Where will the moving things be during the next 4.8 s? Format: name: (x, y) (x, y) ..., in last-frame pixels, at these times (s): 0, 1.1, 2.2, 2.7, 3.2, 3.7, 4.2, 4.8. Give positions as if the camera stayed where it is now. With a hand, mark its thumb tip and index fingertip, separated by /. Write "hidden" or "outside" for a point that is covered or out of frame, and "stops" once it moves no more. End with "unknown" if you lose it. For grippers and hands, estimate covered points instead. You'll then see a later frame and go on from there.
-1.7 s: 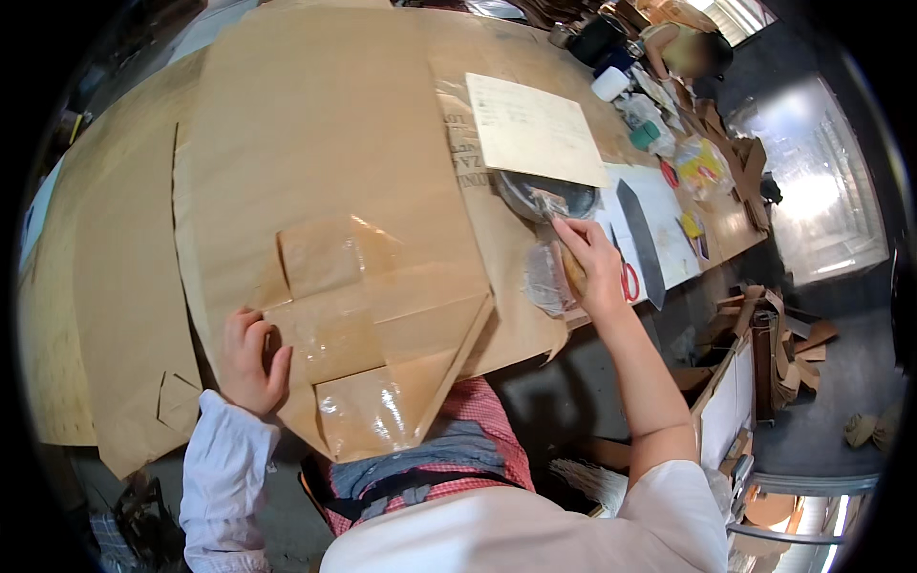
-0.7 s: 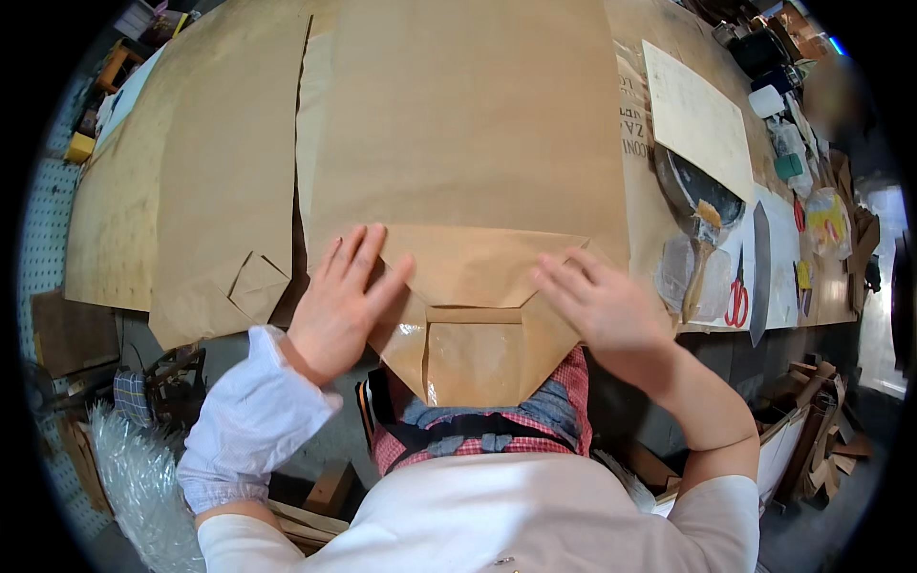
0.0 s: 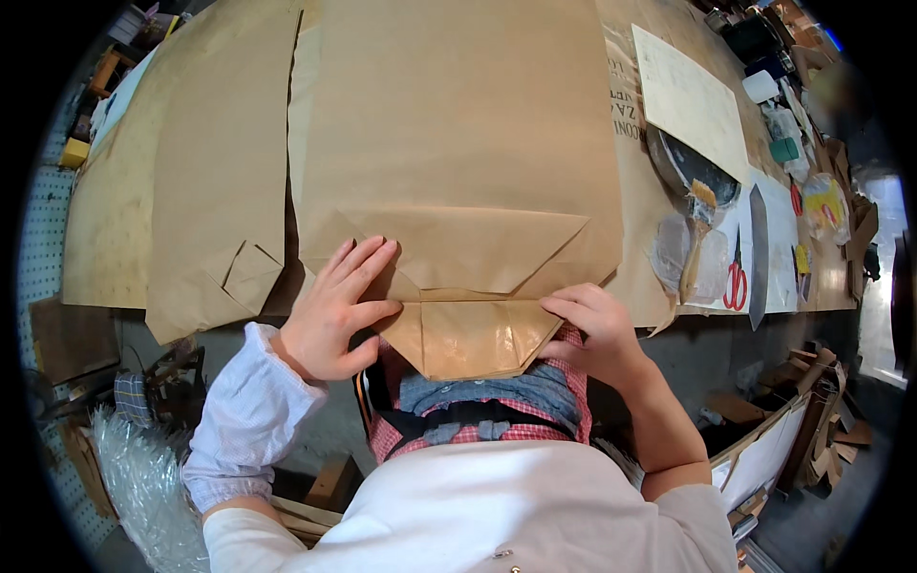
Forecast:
brown paper bag: (461, 143) (465, 124) (453, 107) (440, 37) (206, 167) (224, 160) stops
brown paper bag: hidden (476, 329) (476, 329) (476, 329) (476, 329) (440, 115) (457, 119) (461, 119)
left hand: (373, 343)/(389, 307) (425, 229)/(386, 220) (421, 244)/(393, 158) (457, 229)/(446, 207) (181, 293)/(179, 262) (319, 265)/(323, 216) (351, 237)/(355, 214) (378, 263)/(382, 191)
right hand: (545, 348)/(548, 304) (530, 234)/(555, 228) (482, 301)/(500, 219) (555, 254)/(560, 194) (538, 244)/(532, 217) (585, 230)/(597, 192) (576, 233)/(561, 210) (544, 253)/(551, 197)

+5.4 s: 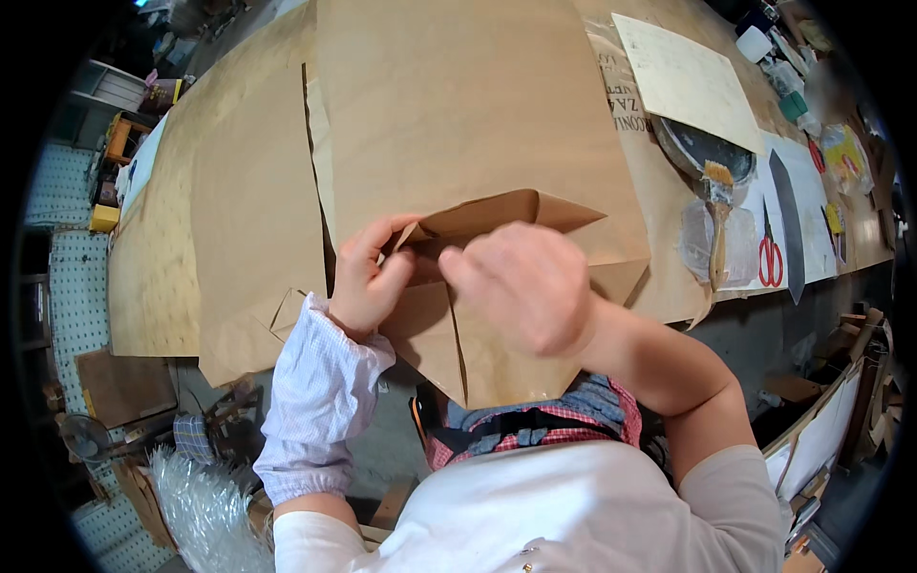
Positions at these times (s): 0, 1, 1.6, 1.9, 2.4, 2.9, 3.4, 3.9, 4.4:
brown paper bag: (466, 150) (443, 167) (462, 167) (449, 159) (462, 144) (497, 108) (493, 104) (508, 99) (415, 144)
wooden-handled glue brush: (718, 215) (718, 215) (718, 215) (718, 215) (718, 215) (726, 222) (756, 162) (777, 161) (495, 217)
left hand: (413, 247)/(423, 223) (440, 174)/(442, 170) (391, 297)/(406, 253) (420, 302)/(444, 242) (433, 273)/(426, 254) (424, 327)/(429, 262) (408, 333)/(408, 300) (433, 340)/(415, 228) (461, 325)/(418, 191)
right hand: (461, 266)/(453, 248) (532, 327)/(524, 278) (624, 268)/(604, 228) (611, 294)/(596, 276) (583, 232)/(579, 222) (727, 249)/(727, 229) (753, 148)/(753, 152) (791, 160)/(785, 160) (472, 212)/(476, 224)

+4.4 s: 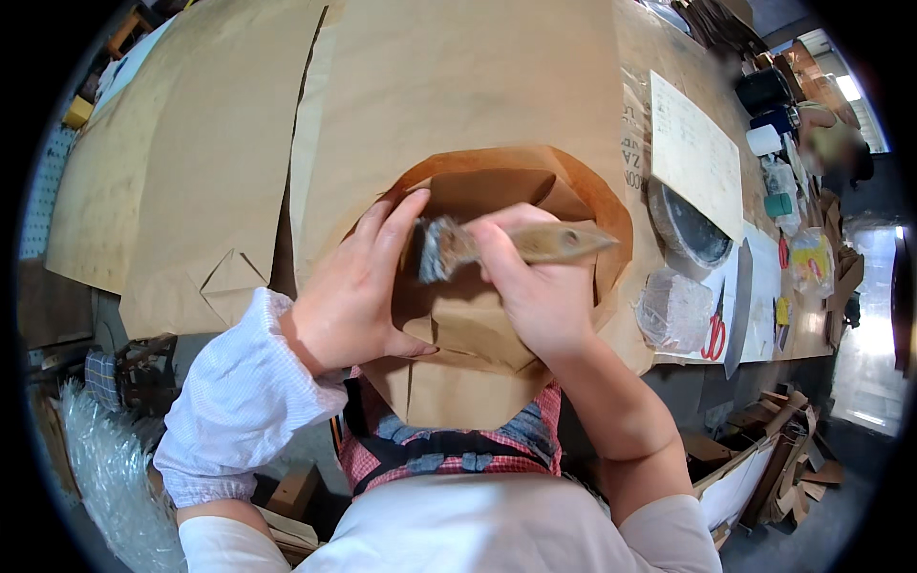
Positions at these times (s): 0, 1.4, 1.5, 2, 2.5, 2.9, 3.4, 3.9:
brown paper bag: (466, 143) (460, 147) (460, 150) (462, 157) (476, 149) (470, 154) (464, 170) (470, 179)
wooden-handled glue brush: (502, 244) (603, 239) (635, 239) (478, 272) (652, 195) (553, 193) (520, 215) (544, 371)
left hand: (424, 340)/(426, 188) (406, 286)/(393, 277) (399, 258)/(390, 259) (410, 238)/(393, 232) (419, 243)/(421, 245) (397, 256)/(389, 215) (409, 332)/(416, 273) (417, 290)/(420, 221)
right hand: (479, 230)/(479, 244) (603, 241)/(599, 221) (652, 251)/(651, 240) (469, 265)/(470, 268) (692, 234)/(671, 197) (594, 220)/(568, 205) (562, 225)/(533, 208) (556, 389)/(540, 367)

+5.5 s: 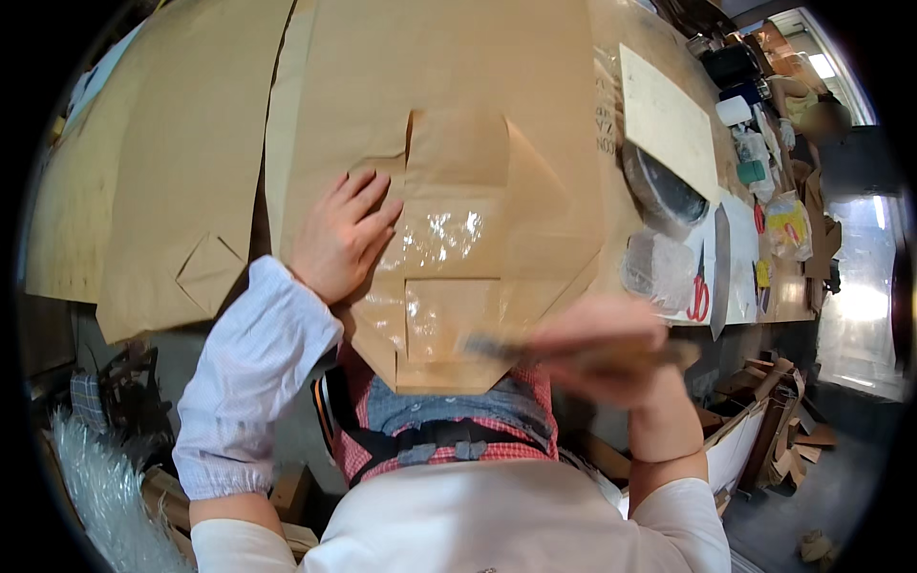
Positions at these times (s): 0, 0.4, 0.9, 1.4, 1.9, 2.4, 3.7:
brown paper bag: (444, 143) (451, 132) (438, 113) (469, 103) (444, 100) (445, 124) (451, 142)
wooden-handled glue brush: (552, 351) (541, 131) (420, 134) (678, 232) (678, 248) stops
left hand: (382, 228)/(396, 202) (384, 231)/(397, 203) (389, 240)/(377, 214) (371, 238)/(364, 215) (333, 189)/(338, 157) (349, 286)/(372, 240) (343, 324)/(362, 300)
right hand: (535, 354)/(531, 330) (533, 130)/(533, 131) (414, 132)/(422, 134) (670, 247)/(677, 215) (544, 201)/(542, 193) (552, 284)/(516, 251) (532, 325)/(539, 312)

